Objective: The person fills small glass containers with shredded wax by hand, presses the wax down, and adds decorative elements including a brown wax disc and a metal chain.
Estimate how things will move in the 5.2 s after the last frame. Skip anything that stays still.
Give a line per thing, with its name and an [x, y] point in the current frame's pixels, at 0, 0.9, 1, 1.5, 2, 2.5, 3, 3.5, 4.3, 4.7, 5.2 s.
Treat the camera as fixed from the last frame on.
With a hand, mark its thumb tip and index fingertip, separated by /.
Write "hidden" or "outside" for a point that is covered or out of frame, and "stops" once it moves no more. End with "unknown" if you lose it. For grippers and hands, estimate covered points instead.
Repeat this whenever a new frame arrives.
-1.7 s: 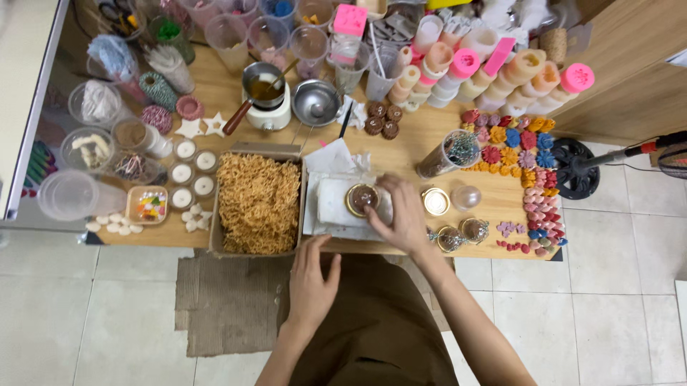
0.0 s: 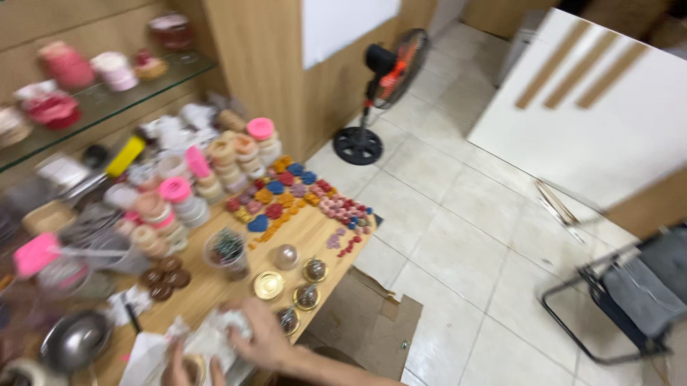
green and white twine piece: hidden hidden [230, 222] [221, 232] [197, 216] [226, 250] [216, 300] [232, 363] outside outside outside
right hand: [231, 328]/[225, 309] [235, 219]/[241, 209] [231, 215]/[240, 212] [217, 232]/[225, 224] [206, 199]/[207, 201] [259, 230]/[259, 232] [339, 200]/[341, 196] [361, 187]/[357, 187] outside outside outside

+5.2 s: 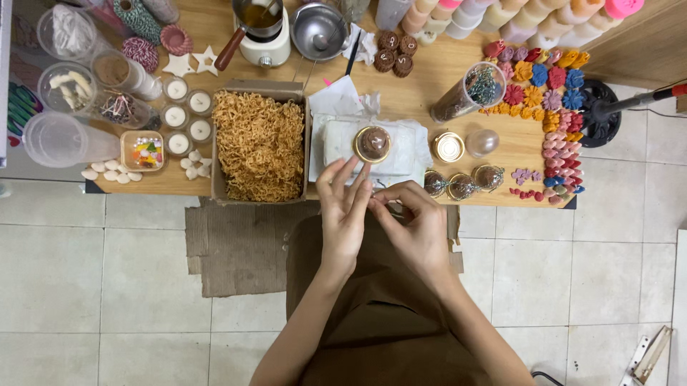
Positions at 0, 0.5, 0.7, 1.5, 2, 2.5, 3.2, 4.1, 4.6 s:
green and white twine piece: [375, 191] [379, 183] [397, 187] [385, 200] [376, 203] [352, 191] [375, 211] [382, 131] [384, 131]
left hand: [366, 185]/[349, 161] [373, 189]/[381, 181] [372, 189]/[385, 185] [362, 181]/[374, 182] [330, 170]/[338, 171] [217, 191]/[223, 190] [300, 219]/[299, 214] [362, 122]/[355, 115] [370, 111]/[364, 105]
right hand: [376, 204]/[379, 195] [396, 197]/[397, 185] [416, 186]/[418, 171] [400, 221]/[407, 207] [410, 211]/[411, 208] [500, 171]/[476, 194] [415, 196]/[412, 203] [403, 136]/[403, 130] [400, 139]/[403, 137]

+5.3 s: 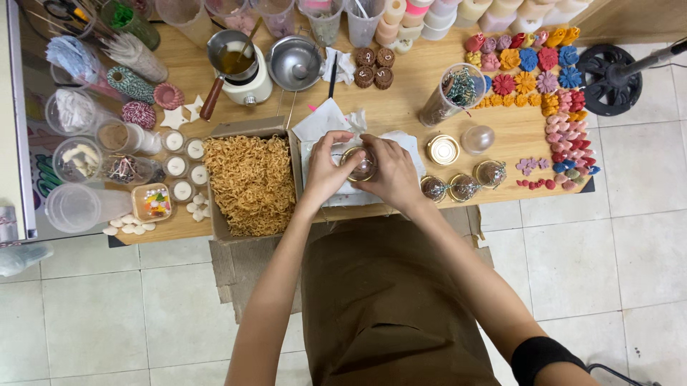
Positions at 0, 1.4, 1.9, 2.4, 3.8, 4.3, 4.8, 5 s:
clear dome container with gold base and brown wax piece: [359, 164] [369, 230] [361, 232] [369, 237] [331, 201] [336, 217] [338, 226] [339, 228]
green and white twine piece: [357, 161] [368, 229] [364, 230] [373, 226] [337, 240] stops
left hand: [363, 155]/[349, 138] [363, 224]/[374, 193] [358, 237]/[361, 203] [369, 254]/[364, 219] [331, 210]/[315, 190] [337, 227]/[323, 202] [329, 227]/[325, 207] [332, 232]/[326, 208]
right hand: [357, 186]/[365, 136] [383, 262]/[360, 202] [386, 252]/[370, 206] [376, 206]/[376, 202] [352, 257]/[354, 244] [353, 244]/[350, 245] [364, 236]/[370, 245] [372, 230]/[377, 239]

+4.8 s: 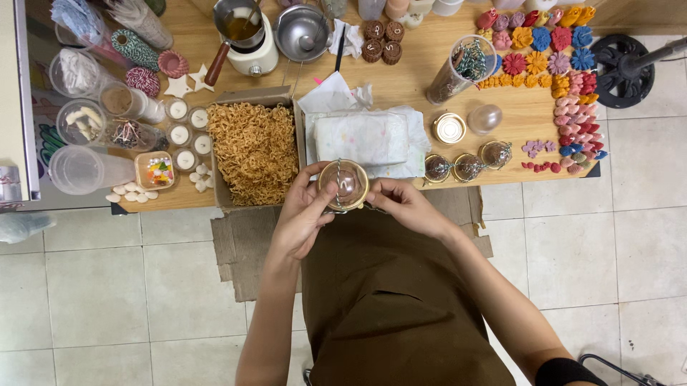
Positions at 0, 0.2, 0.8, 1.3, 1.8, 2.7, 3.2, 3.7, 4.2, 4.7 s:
clear dome container with gold base and brown wax piece: [343, 184] [345, 185] [351, 195] [363, 195] [370, 184] [361, 127] stops
green and white twine piece: [343, 199] [346, 200] [362, 208] [364, 204] [370, 190] [361, 128] stops
left hand: [335, 183]/[332, 166] [338, 187]/[332, 167] [357, 200]/[345, 178] [364, 199]/[354, 179] [355, 175]/[355, 173] [341, 121]/[341, 117] [328, 128]/[332, 120] [354, 134]/[350, 116] [354, 137]/[350, 117] [323, 136]/[314, 129]
right hand: [369, 198]/[375, 207] [377, 192]/[382, 201] [379, 180]/[380, 195] [368, 190]/[383, 190] [374, 175]/[384, 175] [390, 119]/[395, 120] [381, 132]/[389, 102] [361, 142]/[359, 114] [366, 142]/[362, 109] [398, 133]/[394, 112]

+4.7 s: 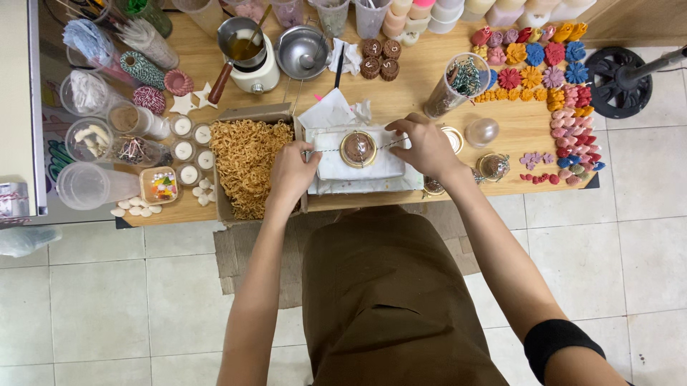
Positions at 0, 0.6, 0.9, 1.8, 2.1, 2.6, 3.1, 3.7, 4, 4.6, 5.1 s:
green and white twine piece: [361, 149] [363, 140] [362, 142] [363, 146] [372, 137] [364, 99] [365, 96] [361, 117] [360, 118] [356, 144] [356, 137]
left hand: [320, 155]/[311, 149] [366, 164]/[350, 128] [365, 167]/[341, 123] [330, 138]/[325, 150] [358, 131]/[358, 125] [364, 114]/[368, 106] [361, 107]/[364, 104] [356, 122]/[352, 119] [354, 131]/[348, 129] [309, 181]/[303, 183] [311, 173]/[305, 175]
right hand: [393, 152]/[389, 131] [389, 132]/[392, 127] [390, 133]/[394, 128] [398, 122]/[397, 113] [390, 113]/[387, 103] [376, 74]/[361, 62] [375, 91]/[372, 91] [366, 114]/[352, 103] [375, 115]/[371, 112] [407, 109]/[406, 111] [411, 99]/[409, 101]

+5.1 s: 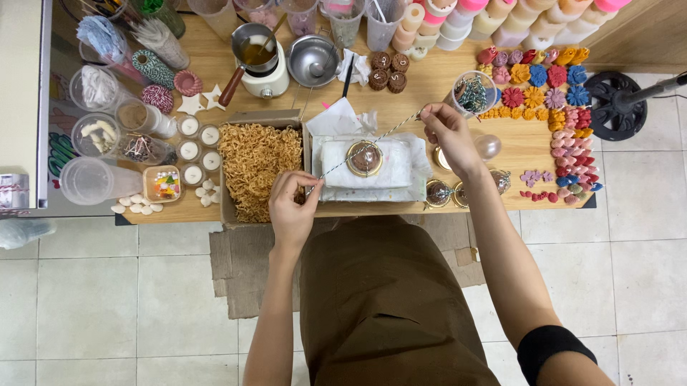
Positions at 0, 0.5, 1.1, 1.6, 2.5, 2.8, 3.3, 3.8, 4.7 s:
left hand: [320, 183]/[314, 185] [313, 185]/[307, 188] [316, 193]/[309, 196] [339, 205]/[317, 188] [371, 170]/[343, 141] [360, 171]/[350, 160] [372, 159]/[371, 159] [371, 149]/[376, 143] [368, 149]/[367, 145]
right hand: [424, 114]/[421, 115] [424, 117]/[423, 119] [422, 131]/[421, 132] [420, 141]/[425, 132] [397, 154]/[399, 149] [395, 146]/[390, 136] [394, 144]/[389, 133] [394, 146]/[387, 140] [388, 145]/[390, 137]

